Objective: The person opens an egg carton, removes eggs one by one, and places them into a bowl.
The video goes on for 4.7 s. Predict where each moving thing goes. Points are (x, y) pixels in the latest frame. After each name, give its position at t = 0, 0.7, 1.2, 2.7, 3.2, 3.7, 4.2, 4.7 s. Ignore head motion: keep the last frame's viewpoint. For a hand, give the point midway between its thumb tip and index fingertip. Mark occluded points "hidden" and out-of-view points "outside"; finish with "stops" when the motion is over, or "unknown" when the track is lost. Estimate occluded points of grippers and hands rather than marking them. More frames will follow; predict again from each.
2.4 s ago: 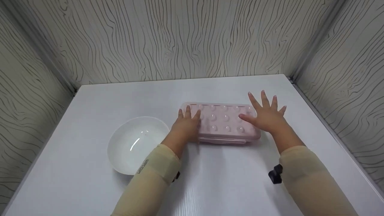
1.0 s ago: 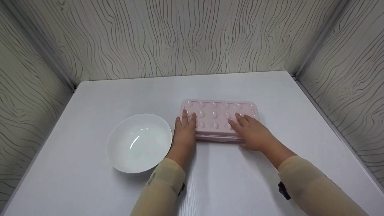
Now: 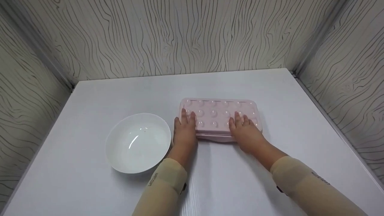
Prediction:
right hand: (239, 132) (238, 134) (246, 118) (258, 117) stops

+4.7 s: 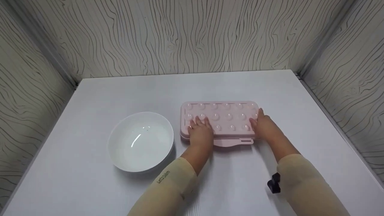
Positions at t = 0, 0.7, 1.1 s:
right hand: (260, 118) (261, 125) (265, 112)

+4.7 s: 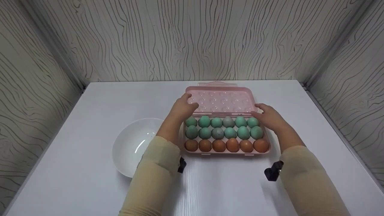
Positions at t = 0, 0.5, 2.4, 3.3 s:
green egg: (253, 122) (253, 122) hidden (241, 105)
left hand: (199, 103) (192, 99) (192, 109) (198, 110)

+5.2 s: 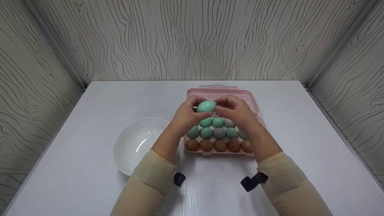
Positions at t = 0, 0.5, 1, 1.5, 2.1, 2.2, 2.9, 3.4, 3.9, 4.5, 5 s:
green egg: (206, 107) (193, 102) (177, 103) (168, 113) (164, 130) (164, 131) (160, 139) (158, 140) (158, 141) (147, 146) (147, 146)
left hand: (214, 112) (201, 107) (185, 109) (176, 120) (171, 137) (170, 139) (164, 147) (161, 147) (160, 146) (161, 143) (166, 136)
right hand: (219, 110) (226, 109) (233, 109) (239, 109) (241, 109) stops

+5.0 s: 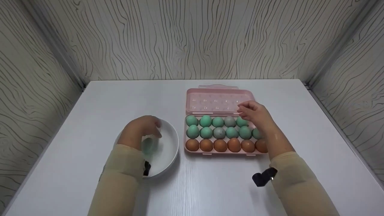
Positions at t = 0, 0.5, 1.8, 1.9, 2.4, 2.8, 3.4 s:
left hand: (165, 136) (170, 127) (196, 109) (196, 110) (199, 114) stops
right hand: (243, 111) (244, 111) (244, 121) (243, 123) (243, 124) (243, 125) (246, 120)

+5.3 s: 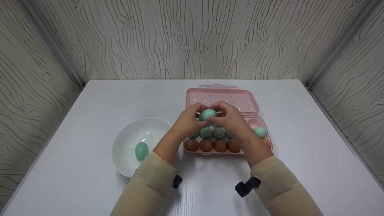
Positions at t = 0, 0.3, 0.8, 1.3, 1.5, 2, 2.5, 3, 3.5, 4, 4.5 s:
green egg: (208, 115) (206, 115) (195, 110) (178, 106) (173, 110) (167, 114) (161, 124) (157, 132) (156, 140) (155, 141) (155, 144)
left hand: (214, 121) (214, 122) (202, 117) (186, 113) (181, 116) (175, 121) (168, 131) (163, 139) (160, 145) (158, 145) (161, 140)
right hand: (212, 118) (211, 118) (215, 116) (222, 116) (225, 116) (228, 116) (233, 116) stops

